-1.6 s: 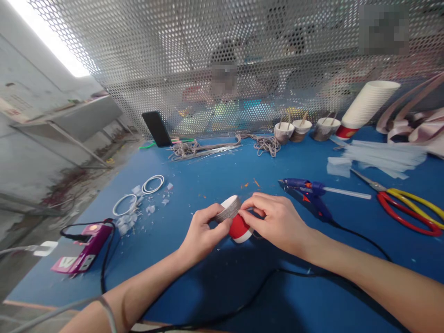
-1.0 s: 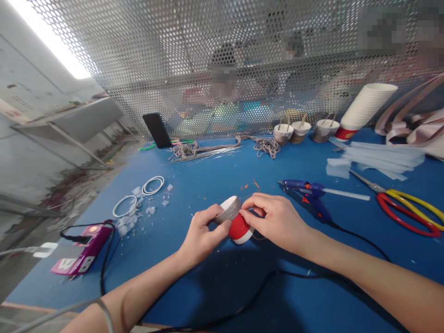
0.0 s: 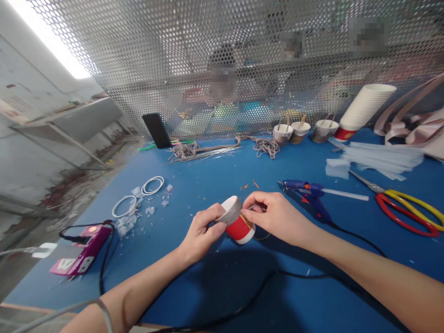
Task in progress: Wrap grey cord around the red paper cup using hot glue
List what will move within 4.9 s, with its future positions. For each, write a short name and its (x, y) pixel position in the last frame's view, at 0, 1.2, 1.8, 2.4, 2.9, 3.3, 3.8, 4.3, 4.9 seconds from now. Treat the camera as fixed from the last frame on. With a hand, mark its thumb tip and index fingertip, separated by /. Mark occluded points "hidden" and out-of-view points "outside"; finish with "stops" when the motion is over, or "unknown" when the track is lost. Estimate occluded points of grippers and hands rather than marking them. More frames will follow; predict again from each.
red paper cup: (237, 222) (238, 213) (236, 216) (227, 197) (233, 198) (238, 204) (245, 209) (245, 210) (246, 213)
grey cord: (261, 238) (257, 237) (256, 238) (233, 250) (235, 246) (240, 248) (244, 248) stops
blue hot glue gun: (307, 193) (307, 193) (307, 193) (307, 193) (305, 190) (298, 205) (292, 235) (291, 236) (294, 239)
left hand: (226, 221)/(229, 229) (234, 221)/(234, 222) (231, 221)/(229, 227) (221, 209)/(220, 217) (229, 211)/(232, 212) (232, 216)/(234, 218) (239, 221)/(239, 227) stops
right hand: (243, 213)/(245, 217) (245, 211)/(247, 217) (242, 211)/(246, 217) (271, 294)/(258, 290) (301, 198)/(311, 204) (288, 216)/(287, 221) (283, 243)/(286, 244) (285, 245)/(287, 242) (287, 245)/(290, 247)

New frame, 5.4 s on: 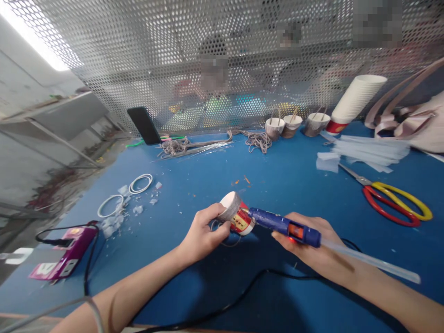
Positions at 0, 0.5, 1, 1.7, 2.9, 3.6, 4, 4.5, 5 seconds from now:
red paper cup: (237, 214) (237, 214) (237, 215) (238, 218) (237, 216) (225, 202) (224, 201) (219, 201) (223, 212)
grey cord: (232, 245) (231, 246) (231, 245) (230, 245) (228, 245) (223, 243) (226, 247) (228, 241) (225, 245)
blue hot glue gun: (286, 227) (283, 235) (285, 231) (289, 222) (296, 206) (285, 175) stops
left hand: (227, 222)/(229, 226) (229, 223)/(230, 227) (227, 223)/(229, 228) (226, 224)/(230, 226) (225, 222)/(230, 223) (218, 210)/(224, 211) (217, 216)/(221, 218) (213, 213)/(215, 217) (218, 219)/(225, 218)
right hand: (275, 235)/(280, 240) (274, 241)/(281, 246) (274, 238)/(284, 243) (277, 233)/(293, 240) (286, 213)/(291, 232) (299, 185)/(308, 186) (236, 229)/(229, 203) (227, 217)/(233, 214) (231, 214)/(229, 217)

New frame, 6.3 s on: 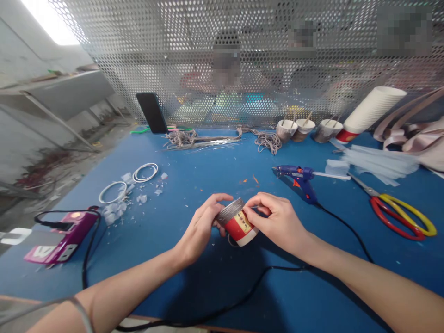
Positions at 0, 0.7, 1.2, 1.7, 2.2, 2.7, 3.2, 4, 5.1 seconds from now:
left hand: (220, 205)/(232, 205) (214, 203)/(213, 218) (227, 208)/(229, 210) (232, 223)/(231, 223) (239, 225)/(238, 231) (239, 225)/(236, 231) (236, 225)/(234, 233) (234, 223)/(232, 231) (222, 209)/(230, 214)
right hand: (249, 210)/(247, 214) (242, 215)/(243, 220) (248, 204)/(248, 207) (249, 209)/(249, 214) (247, 215)/(247, 220) (246, 213)/(248, 220) (245, 214)/(248, 219) (245, 210)/(249, 217) (241, 217)/(234, 198)

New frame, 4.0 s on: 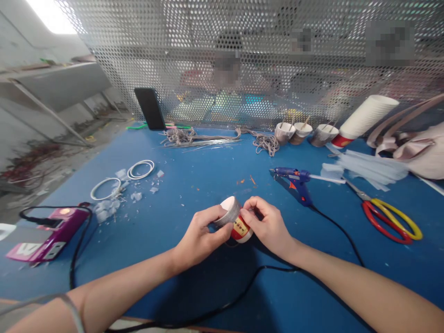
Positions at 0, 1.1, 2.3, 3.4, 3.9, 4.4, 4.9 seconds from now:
red paper cup: (236, 220) (229, 219) (229, 208) (229, 211) (227, 203) (220, 189) (223, 191)
grey cord: (232, 245) (230, 248) (229, 233) (231, 233) (229, 233) (236, 253) (253, 237)
left hand: (231, 223)/(228, 232) (219, 209)/(226, 214) (226, 221)/(230, 222) (227, 222)/(226, 228) (223, 218)/(225, 221) (213, 200)/(212, 203) (216, 203)/(216, 206)
right hand: (242, 211)/(245, 217) (237, 218)/(231, 198) (241, 212)/(236, 215) (242, 215)/(240, 219) (241, 220)/(235, 223) (291, 306)/(299, 313) (284, 184)/(287, 187)

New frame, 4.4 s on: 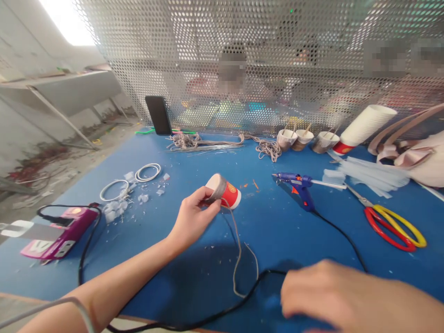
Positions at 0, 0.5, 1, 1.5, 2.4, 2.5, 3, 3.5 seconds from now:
grey cord: (240, 254) (256, 239) (256, 237) (255, 242) stops
blue hot glue gun: (297, 184) (294, 179) (266, 183) (266, 199) (262, 201) (264, 198) (266, 200) (268, 198)
right hand: (295, 308)/(303, 316) (287, 189)/(289, 192) (257, 200)/(262, 207) (254, 216)/(263, 222) (253, 217)/(258, 220) (253, 215)/(262, 220) (254, 215)/(263, 221) (256, 213)/(266, 222)

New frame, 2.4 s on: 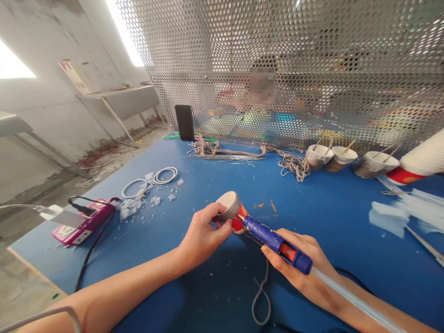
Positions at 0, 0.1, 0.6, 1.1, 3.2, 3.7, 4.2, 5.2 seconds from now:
blue hot glue gun: (277, 244) (279, 241) (282, 244) (285, 243) (292, 240) (293, 230) (293, 242) (292, 231)
right hand: (265, 249)/(272, 255) (266, 247)/(277, 256) (267, 247)/(278, 259) (269, 246)/(281, 260) (275, 244)/(282, 260) (276, 242)/(272, 245) (273, 247)/(280, 266) (275, 239)/(281, 252)

